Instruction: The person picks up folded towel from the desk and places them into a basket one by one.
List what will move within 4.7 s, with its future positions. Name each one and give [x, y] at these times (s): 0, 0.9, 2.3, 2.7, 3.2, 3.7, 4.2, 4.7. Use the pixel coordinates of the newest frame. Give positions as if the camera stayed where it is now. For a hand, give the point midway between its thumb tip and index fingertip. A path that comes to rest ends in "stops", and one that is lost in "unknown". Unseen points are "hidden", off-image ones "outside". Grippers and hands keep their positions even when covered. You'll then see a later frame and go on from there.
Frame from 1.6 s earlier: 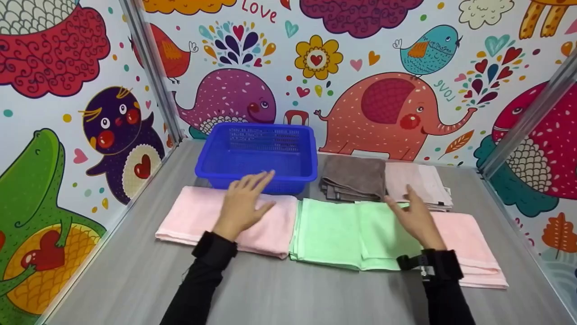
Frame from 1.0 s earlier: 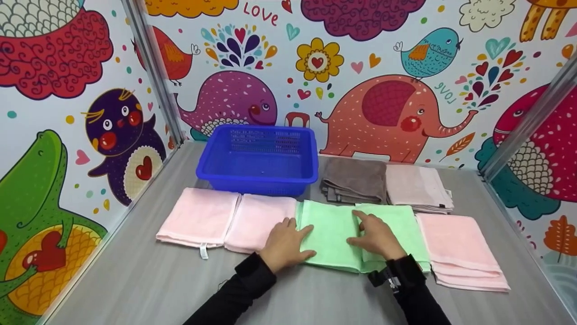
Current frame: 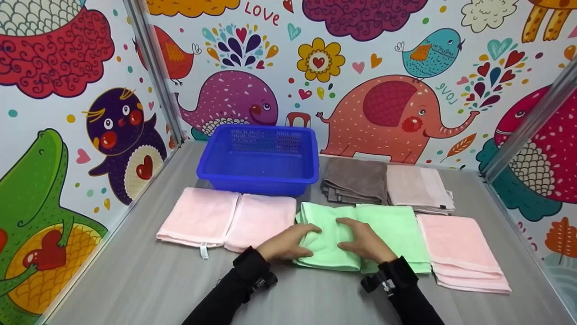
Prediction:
folded green towel: [328, 236] [331, 213] [282, 161] [282, 163] [280, 161] stops
folded pink towel: [261, 222] [261, 222] [261, 222] [261, 222] [261, 222] [261, 222] [261, 222] [273, 222]
left hand: [317, 247] [316, 222] [265, 166] [264, 176] [264, 174] [269, 161] [249, 216] [264, 225]
right hand: [337, 236] [345, 212] [295, 166] [297, 174] [292, 178] [289, 167] [306, 198] [289, 230]

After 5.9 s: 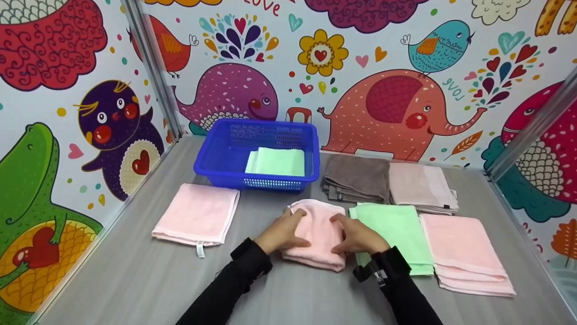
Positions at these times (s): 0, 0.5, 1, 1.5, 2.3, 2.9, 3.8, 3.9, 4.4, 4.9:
folded pink towel: [316, 234] [317, 232] [320, 221] [311, 177] [284, 153] [283, 160] stops
folded pink towel with tag: [197, 214] [197, 214] [197, 214] [197, 214] [197, 214] [197, 214] [197, 214] [197, 214] [193, 211] [233, 222]
left hand: [308, 233] [309, 229] [311, 218] [299, 177] [271, 159] [272, 170] [206, 155] [184, 168] [189, 205] [226, 215]
right hand: [332, 240] [331, 239] [334, 229] [326, 185] [294, 162] [295, 170] [315, 155] stops

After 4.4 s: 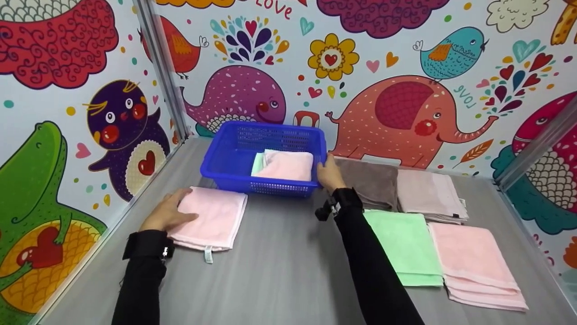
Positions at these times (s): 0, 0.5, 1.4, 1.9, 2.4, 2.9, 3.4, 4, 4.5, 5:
folded pink towel with tag: [208, 218] [247, 230] [307, 243] [311, 244] [319, 247] [318, 248] [318, 249] [318, 249] [322, 245] [321, 211]
left hand: [195, 207] [232, 218] [290, 231] [294, 231] [300, 234] [300, 235] [296, 235] [297, 236] [300, 227] [297, 196]
right hand: [323, 161] [323, 161] [324, 162] [361, 188] [350, 226] [342, 239] [340, 240] [340, 241] [345, 234] [345, 199]

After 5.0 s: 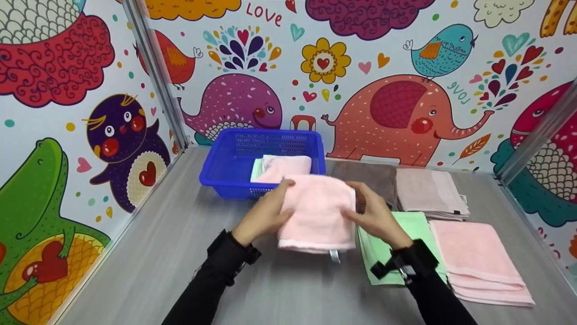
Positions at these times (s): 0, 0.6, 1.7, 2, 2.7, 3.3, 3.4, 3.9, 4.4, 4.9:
folded pink towel with tag: [317, 213] [293, 152] [290, 165] stops
folded green towel: [397, 247] [397, 247] [397, 247] [397, 247] [397, 247] [388, 241] [381, 241] [336, 239] stops
left hand: [294, 199] [272, 154] [275, 172] [282, 169] [285, 190] [287, 188] [287, 188] [286, 188] [302, 201] [318, 229]
right hand: [343, 201] [314, 148] [308, 177] [308, 169] [400, 215] [399, 250] [391, 250] [346, 248] [351, 242] [355, 234]

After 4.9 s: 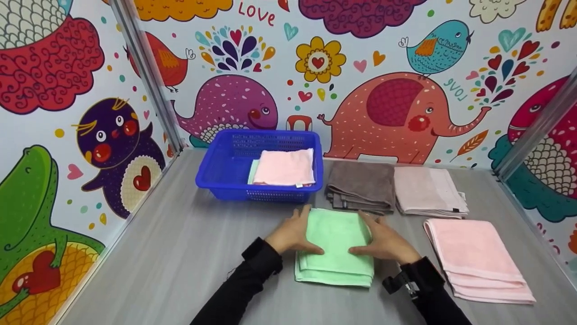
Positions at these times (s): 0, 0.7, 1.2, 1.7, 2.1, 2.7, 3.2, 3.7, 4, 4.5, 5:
folded green towel: [335, 246] [336, 248] [337, 243] [340, 231] [326, 202] [293, 155] [286, 161] [290, 163] [291, 160] [346, 168] [346, 168]
left hand: [316, 231] [324, 249] [324, 241] [324, 224] [311, 200] [280, 153] [275, 162] [279, 171] [279, 167] [213, 162] [205, 174]
right hand: [354, 235] [348, 239] [350, 234] [354, 218] [345, 191] [310, 160] [303, 170] [302, 173] [303, 166] [346, 178] [349, 193]

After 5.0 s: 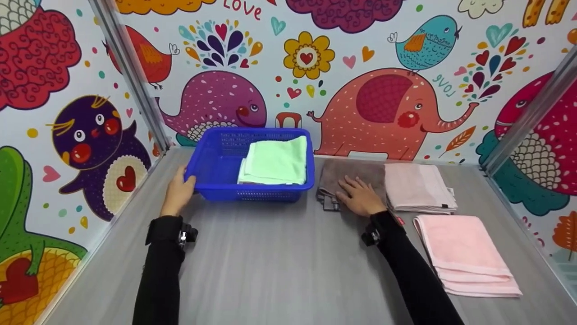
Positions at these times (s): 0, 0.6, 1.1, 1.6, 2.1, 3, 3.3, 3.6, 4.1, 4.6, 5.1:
blue plastic basket: [250, 165] [258, 166] [277, 167] [285, 168] [292, 170] [308, 172] stops
folded brown towel: [352, 184] [350, 221] [351, 246] [348, 250] [348, 250] [348, 250] [348, 250] [350, 253] [319, 250] [306, 253] [306, 234]
left hand: [192, 174] [197, 174] [217, 174] [227, 174] [234, 175] [246, 176] [293, 221] [309, 242] [294, 232] [285, 237] [281, 220]
right hand: [339, 191] [337, 230] [334, 259] [332, 260] [328, 264] [338, 248] [374, 230] [373, 236] [342, 240] [325, 240] [332, 221]

